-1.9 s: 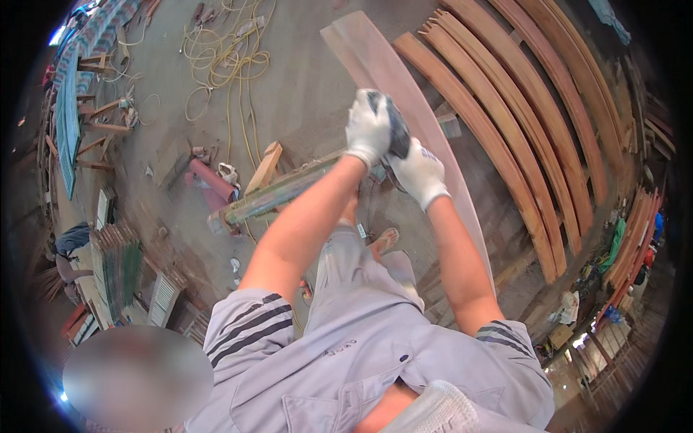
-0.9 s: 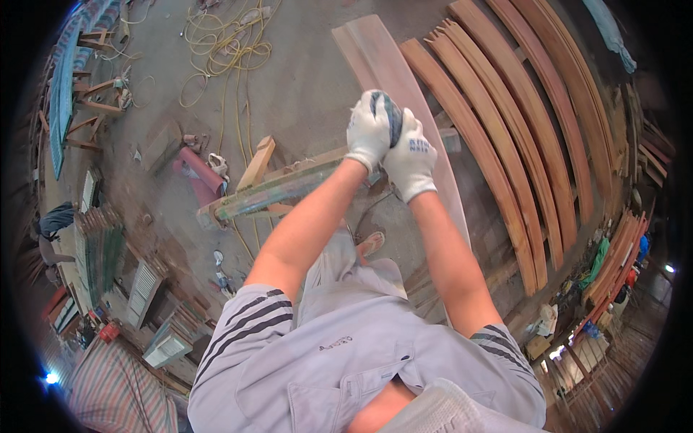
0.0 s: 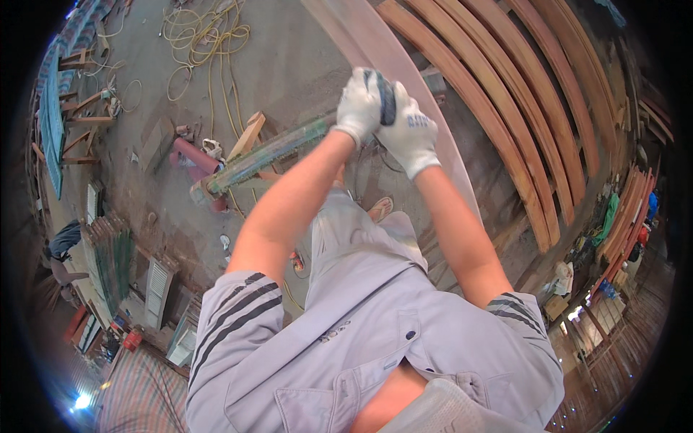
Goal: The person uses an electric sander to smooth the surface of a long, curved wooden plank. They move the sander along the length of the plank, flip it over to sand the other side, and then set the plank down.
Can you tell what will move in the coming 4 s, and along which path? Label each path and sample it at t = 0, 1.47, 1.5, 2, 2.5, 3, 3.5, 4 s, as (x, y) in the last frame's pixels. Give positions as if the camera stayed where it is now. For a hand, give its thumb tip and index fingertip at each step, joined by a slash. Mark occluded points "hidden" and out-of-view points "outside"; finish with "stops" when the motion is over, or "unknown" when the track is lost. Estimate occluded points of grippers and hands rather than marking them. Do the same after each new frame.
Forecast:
electric sander: (383, 100) (413, 184) (417, 191) (460, 288) (449, 263) (415, 187) (455, 282) (472, 330)
left hand: (373, 74)/(369, 75) (398, 193)/(425, 168) (402, 200)/(428, 176) (455, 284)/(463, 276) (443, 262)/(456, 250) (402, 191)/(422, 170) (451, 286)/(461, 270) (466, 330)/(474, 323)
right hand: (375, 118)/(396, 84) (404, 196)/(422, 175) (408, 202)/(426, 182) (453, 295)/(472, 280) (441, 271)/(459, 255) (411, 199)/(423, 180) (454, 289)/(465, 276) (467, 336)/(481, 325)

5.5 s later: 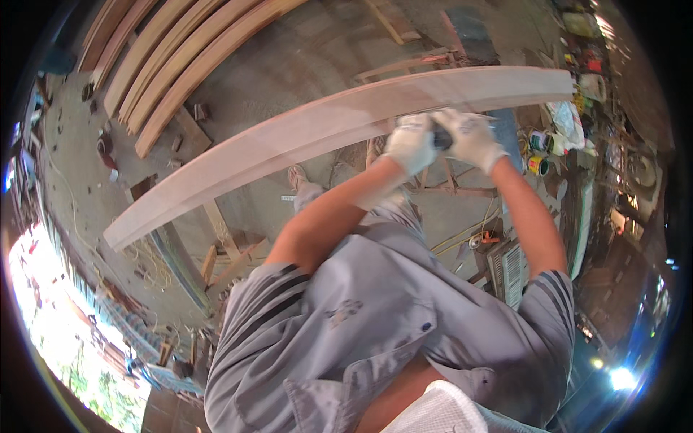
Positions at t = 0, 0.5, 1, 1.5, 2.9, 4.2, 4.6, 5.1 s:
electric sander: (439, 134) (457, 127) (309, 168) (336, 162) (329, 162) (403, 135) (496, 113) (527, 98)
left hand: (437, 143)/(430, 124) (352, 171)/(359, 144) (237, 215)/(210, 195) (336, 173)/(326, 133) (335, 172)/(310, 154) (389, 122)/(388, 119) (492, 105)/(485, 101) (392, 170)/(375, 169)
right hand: (444, 146)/(434, 118) (476, 143)/(467, 110) (320, 186)/(308, 160) (341, 169)/(331, 147) (346, 173)/(332, 146) (418, 140)/(405, 119) (509, 120)/(501, 99) (540, 108)/(542, 84)

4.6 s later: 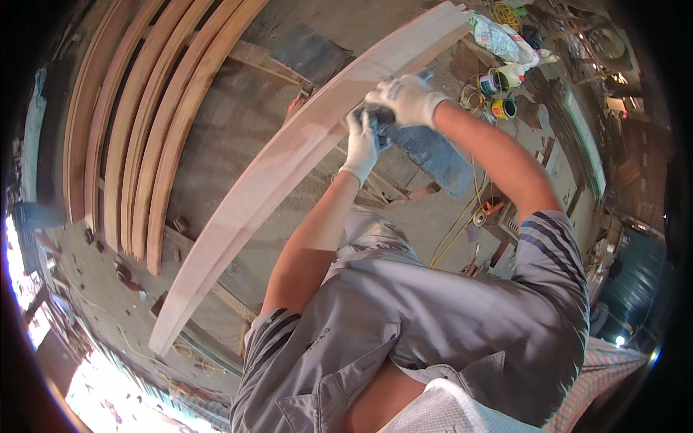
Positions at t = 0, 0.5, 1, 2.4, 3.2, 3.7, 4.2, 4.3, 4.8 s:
electric sander: (378, 116) (428, 64) (411, 76) (471, 34) (412, 79) (475, 29) (451, 59) (461, 53) (480, 25)
left hand: (367, 111)/(364, 109) (326, 217)/(317, 221) (386, 224)/(382, 223) (413, 154)/(390, 164) (476, 176)/(472, 181) (446, 157)/(434, 165) (419, 180)/(410, 199) (415, 177)/(405, 196) (418, 174)/(410, 190)
right hand: (393, 115)/(373, 99) (448, 64)/(433, 38) (421, 78)/(400, 56) (486, 33)/(469, 15) (420, 88)/(393, 76) (487, 28)/(468, 15) (449, 62)/(418, 48) (444, 57)/(414, 42) (490, 25)/(470, 9)

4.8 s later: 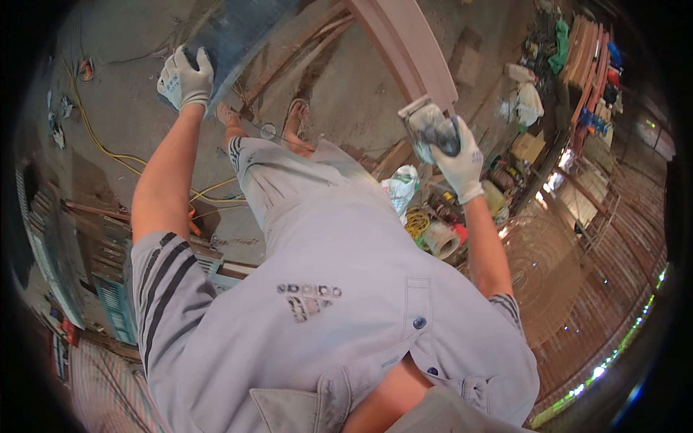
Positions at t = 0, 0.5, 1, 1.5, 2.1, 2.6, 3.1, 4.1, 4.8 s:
electric sander: (431, 130) (379, 28) outside (407, 78) (359, 5) outside (393, 57) (391, 66) outside
left hand: (202, 50)/(182, 46) (208, 53)/(188, 50) (212, 53)/(193, 49) (208, 55)/(190, 51) (211, 57)/(192, 53) (211, 56)/(194, 52) (206, 53)/(190, 50) (260, 104)/(260, 98) (116, 195)/(119, 196)
right hand: (434, 146)/(454, 115) (381, 29)/outside outside (413, 94)/(433, 56) (362, 2)/outside unknown

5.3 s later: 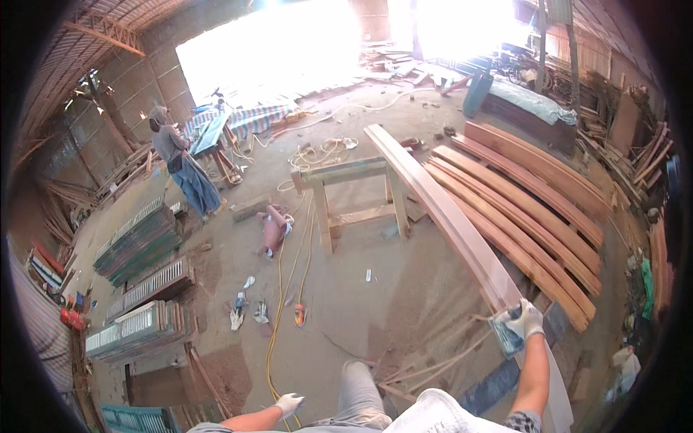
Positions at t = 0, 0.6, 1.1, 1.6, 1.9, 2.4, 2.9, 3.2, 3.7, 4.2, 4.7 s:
electric sander: (509, 328) (514, 353) (477, 349) (454, 359) (521, 313) (496, 290) (535, 370) (546, 401) outside (554, 411) outside
long curved wooden plank: (460, 233) (460, 233) (469, 258) (461, 274) (455, 263) (445, 257) (446, 255) (471, 294) (486, 330) (490, 330) (483, 326)
left hand: (301, 398)/(297, 396) (389, 309)/(388, 314) (452, 244)/(467, 234) (445, 246)/(452, 246) (434, 245)/(447, 234) (429, 246)/(442, 236) (436, 239)/(442, 231) (463, 277)/(466, 271) (486, 321)/(488, 317) (480, 331)/(492, 319) (474, 329)/(486, 317)
right hand: (503, 317)/(521, 296) (513, 359)/(531, 344) (481, 351)/(493, 358) (457, 370)/(461, 386) (513, 321)/(536, 324) (492, 294)/(512, 292) (542, 366)/(564, 377) (557, 396)/(571, 411) unknown

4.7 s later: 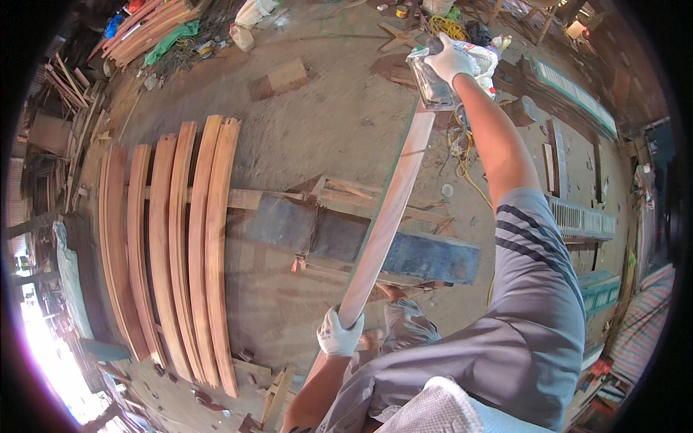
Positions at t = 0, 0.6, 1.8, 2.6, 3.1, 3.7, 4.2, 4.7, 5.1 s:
electric sander: (434, 74) (433, 71) (401, 156) (414, 130) (393, 185) (398, 157) (349, 273) (400, 157) (354, 295)
long curved wooden plank: (351, 309) (408, 171) (348, 304) (350, 304) (348, 295) (349, 308) (340, 314) (330, 336) (336, 338)
left hand: (361, 316)/(338, 310) (360, 298)/(334, 296) (357, 312)/(334, 308) (358, 311)/(337, 305) (336, 301)/(333, 297) (335, 309)/(334, 304) (316, 313)/(311, 305) (303, 363)/(294, 360) (349, 334)/(301, 322)
right hand: (423, 58)/(436, 33) (422, 66)/(434, 40) (393, 153)/(400, 120) (405, 108)/(420, 79) (382, 177)/(395, 140) (394, 158)/(400, 114) (363, 282)/(343, 249) (415, 158)/(392, 126) (361, 300)/(340, 289)

